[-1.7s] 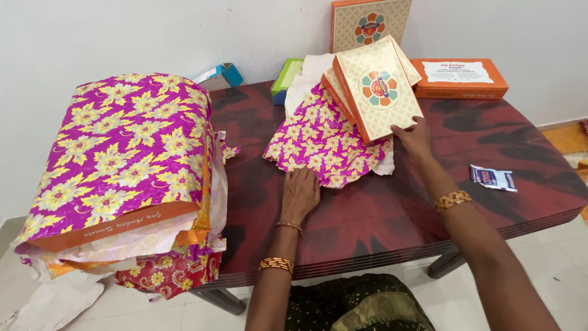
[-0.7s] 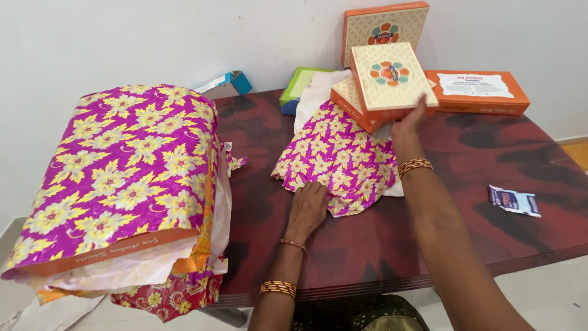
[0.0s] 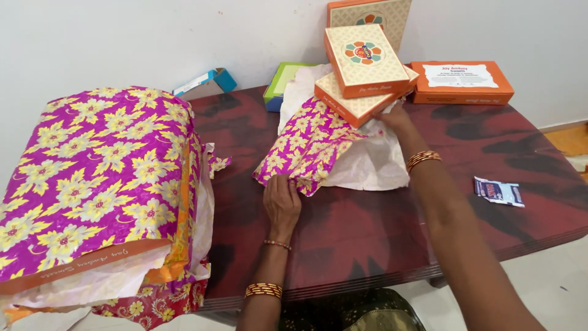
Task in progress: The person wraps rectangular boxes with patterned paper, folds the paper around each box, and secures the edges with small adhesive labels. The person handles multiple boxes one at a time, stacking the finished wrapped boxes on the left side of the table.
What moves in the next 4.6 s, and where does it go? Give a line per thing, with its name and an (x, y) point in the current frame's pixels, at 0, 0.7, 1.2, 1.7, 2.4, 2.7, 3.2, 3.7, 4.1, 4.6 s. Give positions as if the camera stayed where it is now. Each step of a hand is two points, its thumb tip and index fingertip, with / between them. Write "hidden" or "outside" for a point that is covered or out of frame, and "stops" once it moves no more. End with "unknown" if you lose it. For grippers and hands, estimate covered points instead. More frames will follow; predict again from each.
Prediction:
cream and orange sweet box: (364, 58) (361, 63) (367, 51) (383, 54) (394, 88) stops
cream and orange sweet box: (358, 97) (357, 101) (358, 76) (349, 91) (363, 120) stops
magenta floral wrapping paper with white back: (326, 145) (324, 153) (327, 146) (326, 226) (321, 225) (335, 214) (356, 202) (364, 202) (386, 174) (377, 197)
left hand: (292, 180)/(289, 177) (328, 211)/(318, 176) (313, 185)/(317, 181) (288, 293)/(297, 276) (220, 233)/(211, 211) (231, 230)/(215, 214) (236, 200)/(246, 184) (258, 167)/(255, 155) (235, 138)/(238, 119) (235, 260)/(236, 237)
right hand: (372, 115)/(394, 100) (388, 103)/(390, 94) (372, 88)/(366, 73) (353, 113)/(344, 87) (374, 238)/(372, 211) (401, 218)/(397, 196) (428, 216)/(415, 193) (376, 277)/(362, 258) (494, 142)/(474, 129) (484, 239)/(468, 230)

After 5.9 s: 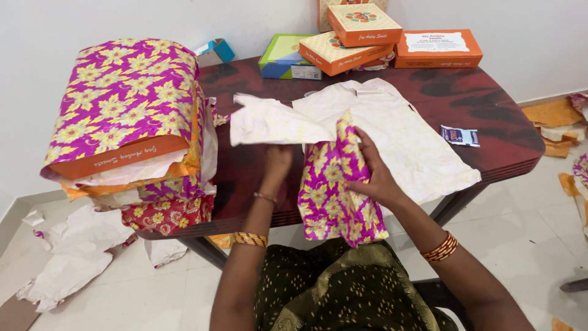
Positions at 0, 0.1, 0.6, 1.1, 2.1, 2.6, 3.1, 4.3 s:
magenta floral wrapping paper with white back: (354, 143) (352, 142) (341, 153) (356, 153) (344, 155) stops
left hand: (291, 138)/(286, 128) (267, 121)/(275, 115) (217, 138)/(233, 135) (257, 137)/(241, 127) (269, 162)/(253, 147) (263, 164)/(247, 150) (314, 162)/(306, 141) (323, 146)/(320, 129)
right hand: (343, 187)/(355, 127) (336, 197)/(348, 137) (294, 174)/(288, 152) (297, 183)/(295, 162) (329, 162)/(335, 141) (325, 162)/(326, 142) (344, 146)/(347, 128) (354, 147)/(357, 129)

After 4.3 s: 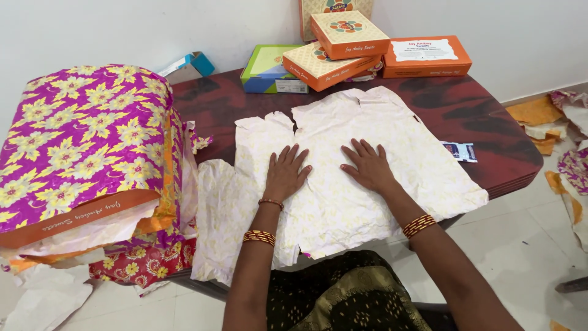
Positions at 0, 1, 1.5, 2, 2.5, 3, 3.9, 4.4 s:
cream and orange sweet box: (348, 31) (348, 31) (348, 31) (348, 28) (346, 55) (349, 182) (346, 172) (349, 169)
magenta floral wrapping paper with white back: (333, 175) (329, 174) (333, 173) (337, 169) (334, 183) (320, 202) (312, 196) (312, 194)
left hand: (310, 168)/(306, 150) (311, 165)/(305, 147) (313, 168)/(307, 148) (311, 168)/(306, 148) (310, 171)/(306, 152) (299, 175)/(296, 164) (309, 192)/(302, 170) (311, 191)/(303, 169)
right hand: (343, 168)/(345, 147) (339, 140)/(337, 120) (313, 93)/(310, 75) (353, 54)/(344, 34) (375, 91)/(366, 69) (380, 230)/(367, 215) (370, 220)/(364, 198) (373, 213)/(370, 195)

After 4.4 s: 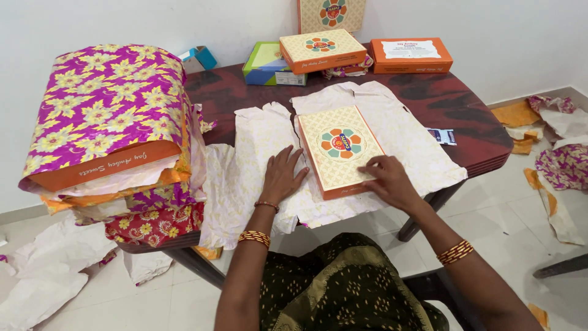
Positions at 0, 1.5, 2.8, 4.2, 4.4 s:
magenta floral wrapping paper with white back: (308, 173) (293, 154) stops
blue and white label packet: (442, 136) (442, 136) (442, 136) (442, 136) (431, 132)
left hand: (307, 169)/(300, 150) (316, 170)/(298, 153) (332, 192)/(304, 152) (322, 172)/(312, 149) (321, 170)/(311, 148)
right hand: (364, 186)/(361, 170) (368, 160)/(372, 142) (364, 181)/(374, 143) (406, 149)/(410, 132) (427, 142)/(435, 124)

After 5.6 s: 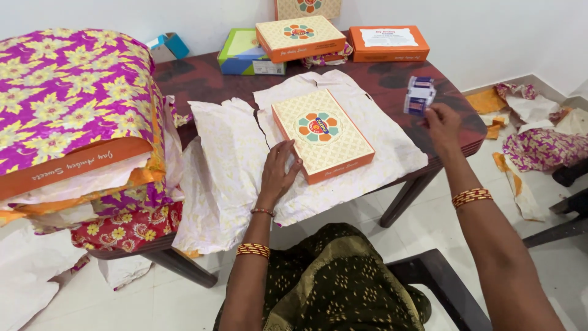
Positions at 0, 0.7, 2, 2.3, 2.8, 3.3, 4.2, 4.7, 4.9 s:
blue and white label packet: (419, 96) (286, 144) (297, 157) (312, 163) (299, 166) (308, 163) (313, 178) stops
left hand: (300, 160)/(291, 140) (275, 150)/(266, 146) (266, 153)/(288, 162) (296, 155)/(282, 144) (295, 161)/(286, 146) (293, 162)/(286, 146) (295, 163)/(291, 173) stops
right hand: (427, 110)/(424, 110) (305, 147)/(304, 144) (313, 153)/(309, 150) (315, 153)/(311, 151) (320, 138)/(312, 136) (308, 153)/(307, 147) (304, 162)/(305, 162) (306, 158)/(307, 158) (306, 156)/(307, 157)

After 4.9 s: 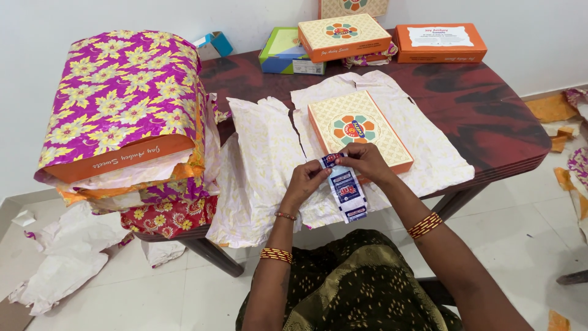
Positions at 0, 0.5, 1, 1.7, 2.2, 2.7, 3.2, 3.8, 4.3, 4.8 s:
blue and white label packet: (345, 187) (345, 187) (345, 188) (344, 187) (342, 187) (341, 187) (339, 187) (339, 186) (338, 187) (434, 136)
left hand: (330, 171)/(326, 178) (331, 172)/(324, 180) (331, 172)/(323, 180) (331, 171)/(319, 181) (328, 170)/(316, 182) (327, 169)/(319, 182) (326, 168)/(320, 181) (325, 167)/(317, 181) (325, 169)/(315, 182) (322, 166)/(325, 161)
right hand: (339, 162)/(339, 162) (340, 160)/(340, 160) (340, 160)/(339, 157) (341, 159)/(338, 156) (341, 159)/(339, 154) (341, 159)/(340, 154) (341, 160)/(339, 154) (351, 153)/(344, 146) (347, 156)/(346, 131) (450, 115)/(471, 77)

